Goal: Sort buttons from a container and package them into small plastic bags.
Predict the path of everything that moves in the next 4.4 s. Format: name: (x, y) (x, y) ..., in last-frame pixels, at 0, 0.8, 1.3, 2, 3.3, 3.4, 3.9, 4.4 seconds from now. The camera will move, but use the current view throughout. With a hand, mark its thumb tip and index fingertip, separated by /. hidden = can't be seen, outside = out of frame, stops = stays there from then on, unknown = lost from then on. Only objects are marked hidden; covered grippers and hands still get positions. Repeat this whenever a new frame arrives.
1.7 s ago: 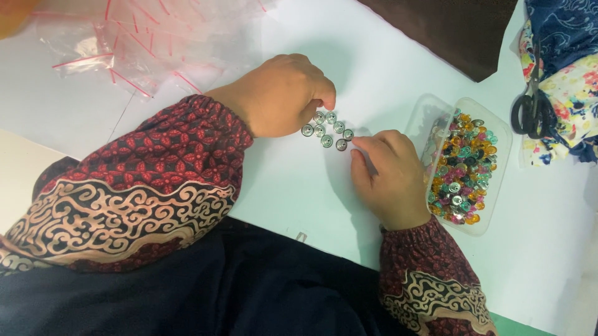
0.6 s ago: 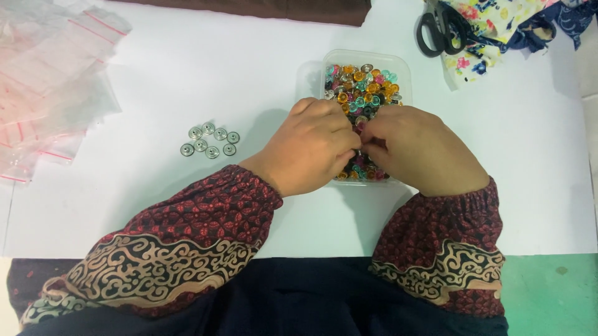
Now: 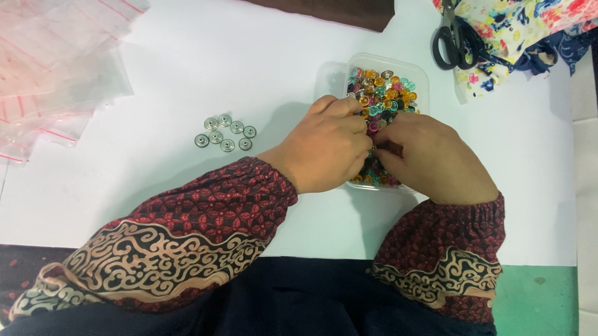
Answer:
clear plastic container of colorful buttons: (385, 119) (385, 119) (385, 119) (385, 119) (385, 119) (385, 119) (392, 119) (441, 125)
left hand: (364, 147)/(351, 159) (370, 144)/(368, 150) (368, 144)/(361, 149) (367, 144)/(365, 150) (197, 114)/(206, 120) (197, 114)/(204, 120) (189, 139)/(217, 117) (199, 144)/(224, 115)
right hand: (379, 152)/(374, 148) (380, 151)/(375, 148) (396, 163)/(383, 162) (387, 144)/(381, 144) (223, 130)/(216, 128) (230, 123)/(219, 117) (294, 86)/(322, 40) (357, 67)/(395, 36)

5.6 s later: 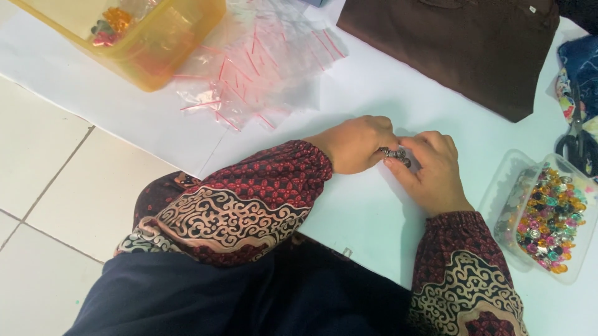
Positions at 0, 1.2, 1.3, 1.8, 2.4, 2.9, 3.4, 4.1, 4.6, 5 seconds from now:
small clear zip bag with red strip: hidden (413, 125) (436, 135) (436, 128) (436, 143) (430, 143) (430, 142) (434, 142) (433, 145) (431, 147)
left hand: (382, 152)/(389, 153) (391, 107)/(396, 109) (418, 115)/(424, 118) (411, 108)/(417, 107) (424, 160)/(456, 119) (425, 161)/(449, 115) (415, 166)/(447, 117) (418, 162)/(447, 119) (425, 157)/(450, 119) (419, 159)/(452, 123)
right hand: (386, 160)/(398, 145) (433, 146)/(451, 121) (451, 142)/(462, 121) (449, 139)/(441, 142) (431, 147)/(427, 153) (454, 144)/(436, 145) (432, 148)/(427, 152) (433, 149)/(436, 151) (432, 151)/(438, 157) (437, 147)/(437, 153)

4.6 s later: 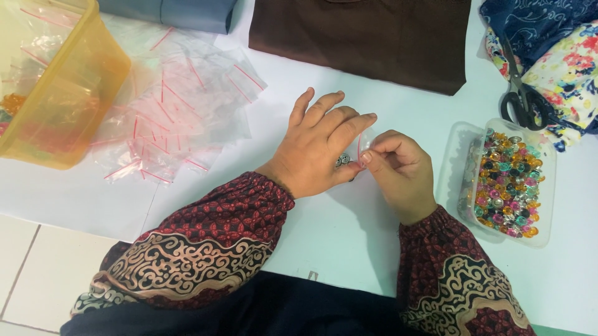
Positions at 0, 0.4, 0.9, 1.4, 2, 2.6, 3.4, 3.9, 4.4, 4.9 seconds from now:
small clear zip bag with red strip: (364, 147) (364, 150) (362, 153) (311, 82) (334, 114) (334, 118) (325, 110) (321, 107) (334, 123) (342, 134)
left hand: (363, 161)/(370, 119) (359, 163)/(373, 123) (354, 157)/(375, 132) (324, 100)/(307, 50) (344, 139)/(339, 83) (336, 139)/(343, 91) (341, 132)/(339, 85) (335, 127)/(331, 77) (346, 144)/(344, 94) (348, 157)/(356, 108)
right hand: (365, 154)/(372, 159) (369, 148)/(371, 154) (367, 148)/(373, 147) (366, 162)/(360, 156) (349, 179)/(345, 176) (355, 181)/(352, 179) (384, 152)/(381, 143) (344, 172)/(332, 164) (349, 170)/(344, 172) (356, 164)/(355, 164)

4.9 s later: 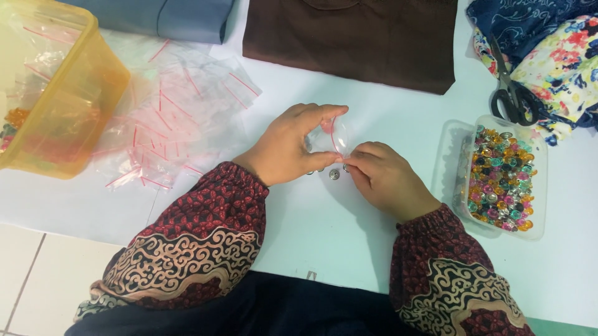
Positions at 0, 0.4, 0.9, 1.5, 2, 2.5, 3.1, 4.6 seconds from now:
small clear zip bag with red strip: (332, 136) (335, 149) (335, 145) (309, 105) (312, 111) (323, 124) (347, 162) (344, 166)
round silver button: (335, 175) (335, 175) (335, 175) (335, 175) (335, 175) (335, 175) (367, 165) (356, 166)
left hand: (338, 158)/(343, 110) (339, 166)/(352, 124) (343, 166)/(351, 120) (320, 108)/(311, 76) (329, 124)/(316, 86) (334, 144)/(330, 102) (350, 171)/(359, 140) (349, 175)/(362, 140)
right hand: (347, 164)/(346, 165) (376, 149)/(371, 144) (372, 149)/(369, 145) (340, 182)/(324, 176) (340, 186)/(338, 184) (342, 184)/(340, 186) (371, 165)/(367, 173) (369, 167)/(358, 176)

